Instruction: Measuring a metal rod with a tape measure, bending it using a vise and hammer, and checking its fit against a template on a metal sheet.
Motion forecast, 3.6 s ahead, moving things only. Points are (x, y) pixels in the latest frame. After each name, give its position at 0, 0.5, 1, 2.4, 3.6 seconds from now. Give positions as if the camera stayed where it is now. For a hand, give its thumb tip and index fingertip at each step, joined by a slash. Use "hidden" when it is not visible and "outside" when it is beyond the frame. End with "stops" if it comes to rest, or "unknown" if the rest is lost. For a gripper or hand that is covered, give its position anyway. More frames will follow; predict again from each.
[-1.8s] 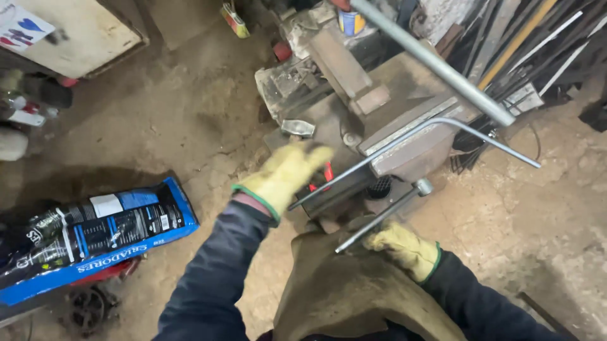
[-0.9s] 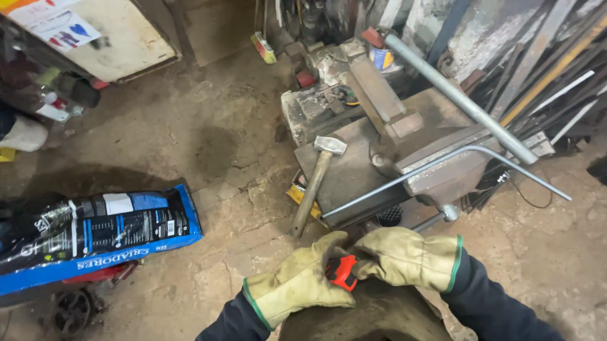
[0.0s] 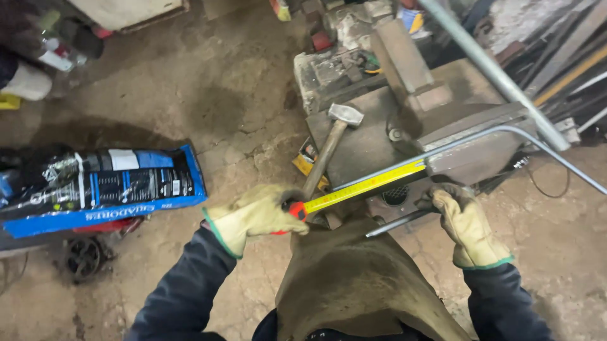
red tape measure: (296, 210) (292, 216) (297, 211) (362, 160) (362, 160)
galvanized steel pipe: (491, 68) (491, 68) (491, 68) (489, 63) outside
steel vise handle: (417, 215) (418, 214) (415, 214) (432, 218) (432, 218)
left hand: (303, 232)/(298, 207) (304, 228)/(305, 200) (307, 220)/(312, 197) (400, 181)/(382, 169) outside/(341, 279)
right hand: (437, 196)/(431, 192) (431, 194)/(426, 196) (420, 201)/(423, 195) (528, 135)/(544, 124) outside/(406, 317)

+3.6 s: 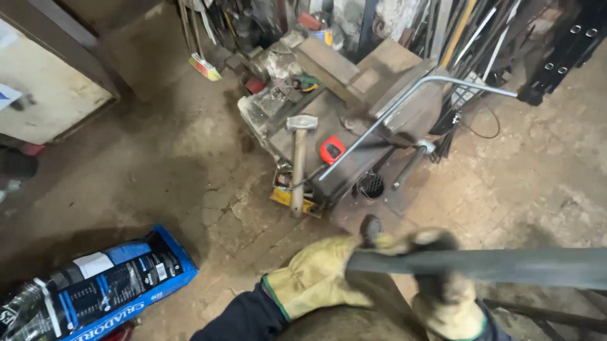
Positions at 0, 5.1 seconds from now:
thin bent metal rod: (398, 102) (389, 89)
galvanized steel pipe: (493, 265) (372, 223)
left hand: (368, 299)/(359, 233) outside
right hand: (442, 266)/(428, 238) (460, 311)/(464, 305)

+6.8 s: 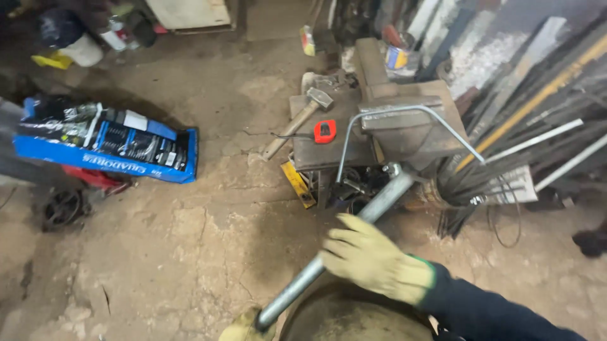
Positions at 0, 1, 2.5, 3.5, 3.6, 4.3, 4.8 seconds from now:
thin bent metal rod: (394, 110) (394, 110) (389, 105) (470, 156) (466, 188) outside outside
galvanized steel pipe: (337, 248) (447, 121) (435, 104) (441, 102) (441, 102) (441, 102) hidden
left hand: (265, 339)/(258, 328) (329, 159)/(326, 147) (357, 119)/(349, 132) (415, 171)/(408, 169) (421, 183)/(426, 186) outside outside
right hand: (337, 266)/(324, 256) (466, 147)/(477, 140) (466, 153)/(469, 158) (484, 169)/(461, 169) (477, 202)/(451, 203) outside outside

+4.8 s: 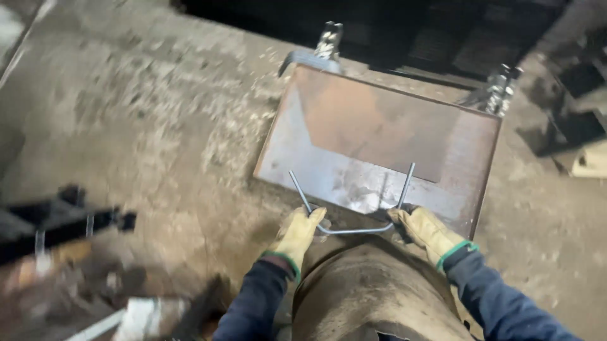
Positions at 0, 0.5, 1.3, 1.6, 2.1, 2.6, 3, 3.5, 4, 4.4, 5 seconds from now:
thin bent metal rod: (356, 231) (363, 150) (369, 131) (369, 130) (369, 131) (369, 131) (368, 133) (369, 132) (372, 135) (372, 134) (418, 120)
left hand: (322, 207)/(324, 211) (342, 132)/(332, 146) (346, 116)/(334, 129) (345, 114)/(333, 128) (344, 114)/(334, 128) (345, 113)/(334, 127) (345, 112)/(334, 125) (344, 116)/(334, 124) (347, 116)/(338, 126) (345, 118)/(316, 118) (419, 125)/(406, 139)
right hand: (393, 210)/(389, 224) (399, 145)/(403, 162) (398, 130)/(405, 143) (399, 127)/(402, 139) (401, 130)/(406, 138) (400, 132)/(407, 140) (396, 141)/(404, 149) (397, 138)/(407, 144) (423, 123)/(423, 131) (410, 116)/(419, 128) (479, 99)/(465, 115)

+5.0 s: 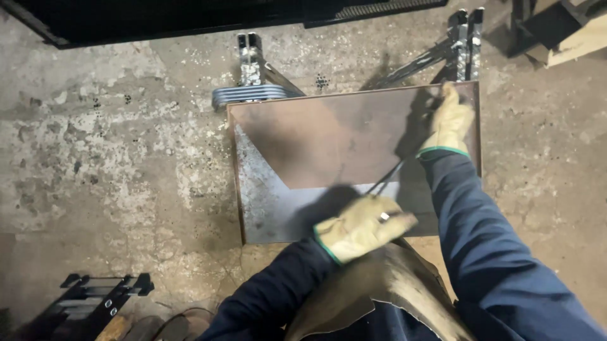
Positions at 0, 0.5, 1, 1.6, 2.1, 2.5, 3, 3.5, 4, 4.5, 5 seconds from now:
thin bent metal rod: (396, 170) (397, 161) (386, 176) (346, 172) stops
left hand: (406, 217)/(394, 220) (409, 232)/(422, 225) (349, 181)/(352, 181) (314, 164)/(307, 175) (312, 160)/(304, 171) (313, 161)/(306, 170) (314, 161)/(307, 172) (313, 163)/(307, 173) (314, 163)/(308, 175) (315, 163)/(296, 167) (317, 162)/(294, 171)
right hand: (448, 84)/(437, 102) (457, 88)/(453, 105) (453, 89)/(439, 96) (375, 152)/(387, 155) (375, 156)/(384, 158) (374, 157)/(382, 162) (377, 156)/(388, 159) (372, 161)/(383, 164) (381, 158)/(387, 160) (381, 158)/(388, 171) (387, 138)/(396, 144)

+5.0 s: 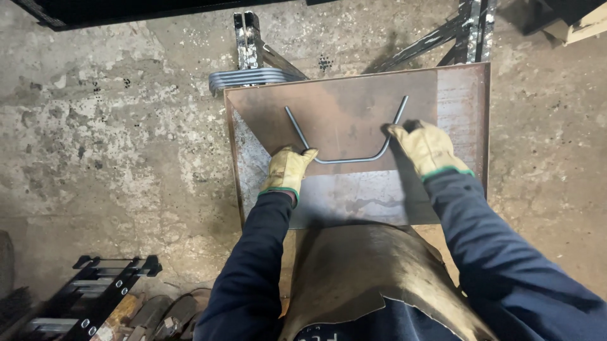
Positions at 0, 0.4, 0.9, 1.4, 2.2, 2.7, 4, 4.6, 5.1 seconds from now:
thin bent metal rod: (349, 160) (352, 162) (398, 159) (407, 150) (347, 163) stops
left hand: (317, 150)/(294, 158) (300, 116)/(295, 125) (432, 241)/(434, 237) (430, 240)/(415, 248) (287, 109)/(293, 110) (305, 139)/(290, 159) (311, 144)/(296, 150) stops
right hand: (389, 125)/(399, 131) (392, 132)/(408, 131) (455, 78)/(447, 99) (455, 93)/(460, 102) (418, 91)/(426, 99) (385, 143)/(397, 147) (382, 149)/(392, 150) stops

